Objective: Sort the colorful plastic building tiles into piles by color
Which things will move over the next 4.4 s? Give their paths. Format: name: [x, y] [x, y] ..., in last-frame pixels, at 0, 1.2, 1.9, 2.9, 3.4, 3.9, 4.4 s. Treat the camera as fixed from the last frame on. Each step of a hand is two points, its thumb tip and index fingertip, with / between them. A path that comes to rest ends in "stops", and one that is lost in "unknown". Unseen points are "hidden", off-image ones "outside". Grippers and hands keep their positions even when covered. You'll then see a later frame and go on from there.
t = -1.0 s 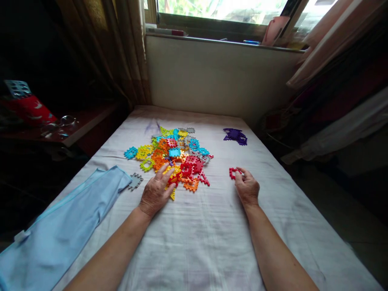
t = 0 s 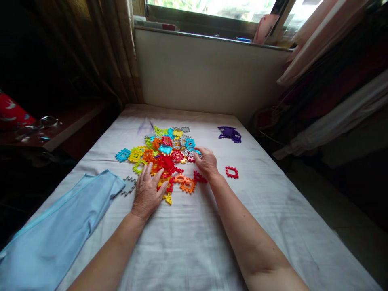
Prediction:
gray plastic tile: [197, 154] [222, 154] [224, 156] stops
small gray plastic tile: hidden [191, 155] [188, 155] [225, 153] stops
right hand: [192, 154]/[190, 149] [222, 152]/[221, 149] [188, 156]/[188, 154] [230, 153]/[228, 153] [226, 152]/[225, 151] [207, 163]/[201, 159] [210, 161]/[209, 161]

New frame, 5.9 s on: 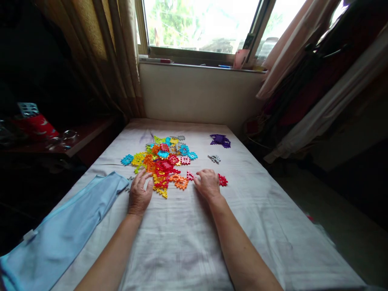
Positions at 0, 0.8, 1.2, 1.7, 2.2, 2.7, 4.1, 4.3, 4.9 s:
red triangular tile: [190, 176] [218, 178] [217, 178] [220, 180] [220, 180] [220, 180] hidden hidden hidden
red cutout tile: [162, 183] [162, 183] [162, 183] [162, 183] [175, 192] [177, 197] [214, 179] [216, 179] [223, 180]
left hand: [150, 179]/[151, 174] [149, 182]/[150, 176] [154, 185]/[153, 178] [157, 187]/[157, 185] [166, 193]/[169, 190] [169, 195]/[171, 194] [161, 189]/[163, 182] [160, 188]/[161, 180] [159, 177]/[161, 175]
right hand: [196, 178]/[196, 176] [223, 181]/[224, 180] [220, 180]/[220, 177] [199, 186]/[195, 186] [184, 196]/[180, 186] [183, 197]/[179, 192] [210, 182]/[209, 178] [213, 183]/[210, 178] [206, 182]/[201, 181]

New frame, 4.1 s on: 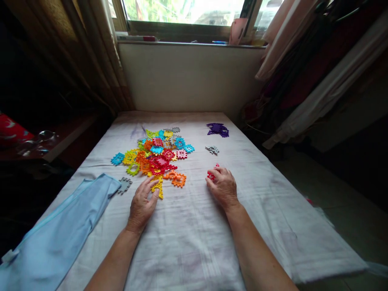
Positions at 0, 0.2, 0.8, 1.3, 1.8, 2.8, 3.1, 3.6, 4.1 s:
red cutout tile: [213, 173] [215, 173] [223, 175] [223, 175] hidden hidden hidden hidden hidden
red square tile: [156, 170] [156, 170] [155, 170] [177, 183] [220, 173] [220, 175] [220, 175] hidden hidden
left hand: [157, 189]/[158, 181] [155, 187]/[156, 179] [153, 176]/[156, 174] [171, 185]/[173, 182] [173, 189]/[175, 184] [164, 173]/[163, 170] [165, 171]/[164, 170] [170, 173]/[171, 169] [169, 170]/[171, 170]
right hand: [209, 176]/[208, 172] [213, 177]/[209, 172] [204, 177]/[200, 176] [186, 187]/[184, 180] [226, 170]/[220, 165] [230, 171]/[224, 168] [233, 170]/[227, 167] [211, 177]/[206, 173] [205, 181]/[198, 178]

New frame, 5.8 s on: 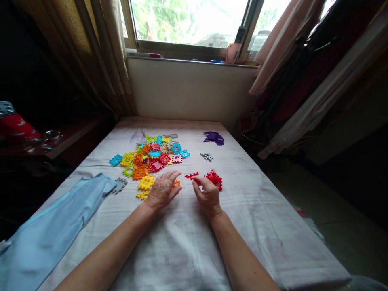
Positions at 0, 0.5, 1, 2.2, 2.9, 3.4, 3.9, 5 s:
small red toothed tile: [192, 175] [212, 180] [204, 173] hidden hidden hidden hidden hidden
red square window tile: [176, 159] [176, 159] [176, 159] [185, 157] [200, 165] [200, 165] hidden hidden
red square cutout tile: [165, 159] [165, 159] [165, 159] [165, 159] [165, 159] [164, 159] [182, 157] [203, 165]
left hand: [178, 187]/[180, 175] [165, 185]/[167, 181] [138, 170]/[140, 170] [136, 169]/[138, 169] stops
right hand: [196, 181]/[193, 178] [218, 176]/[220, 172] [198, 177]/[203, 166] [185, 156]/[185, 158] [202, 164]/[200, 167] [163, 164]/[165, 159] [188, 155]/[186, 155] [182, 163]/[180, 164]

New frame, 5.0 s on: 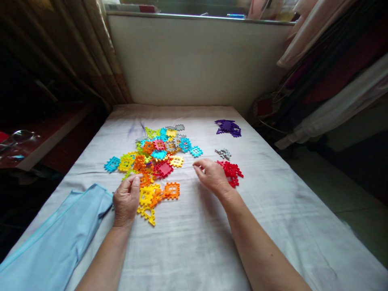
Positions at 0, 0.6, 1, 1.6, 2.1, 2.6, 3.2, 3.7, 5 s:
solid red square tile: [163, 168] [163, 169] [195, 170] [216, 175] stops
red square tile with opening: hidden hidden [159, 174] [159, 174] [160, 175] [163, 173] [230, 175] hidden hidden
red square lattice tile: [159, 145] [159, 145] [159, 145] [159, 145] [159, 145] [159, 145] [159, 145] [159, 145] [210, 158]
right hand: [196, 166]/[192, 166] [162, 175]/[167, 172] [200, 169]/[197, 167] [223, 171]/[222, 170] [165, 183]/[162, 173] [165, 178]/[165, 177] [239, 175]/[231, 171] [219, 164]/[214, 161] [204, 161]/[208, 152]

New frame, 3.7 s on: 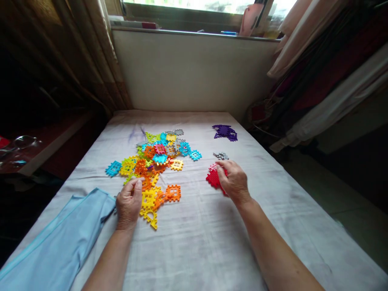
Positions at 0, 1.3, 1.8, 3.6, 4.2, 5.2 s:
red square lattice tile: [160, 150] [209, 161] [219, 170] [220, 173] hidden hidden
purple plastic tile: [150, 168] [150, 168] [150, 168] [228, 134] [231, 136] [231, 136]
pile of red tiles: hidden hidden hidden [222, 180] [224, 177] [245, 175]
right hand: [218, 166]/[213, 164] [204, 164]/[207, 156] [214, 174]/[217, 164] [220, 140]/[219, 142] [209, 178]/[212, 175] [232, 178]/[232, 171]

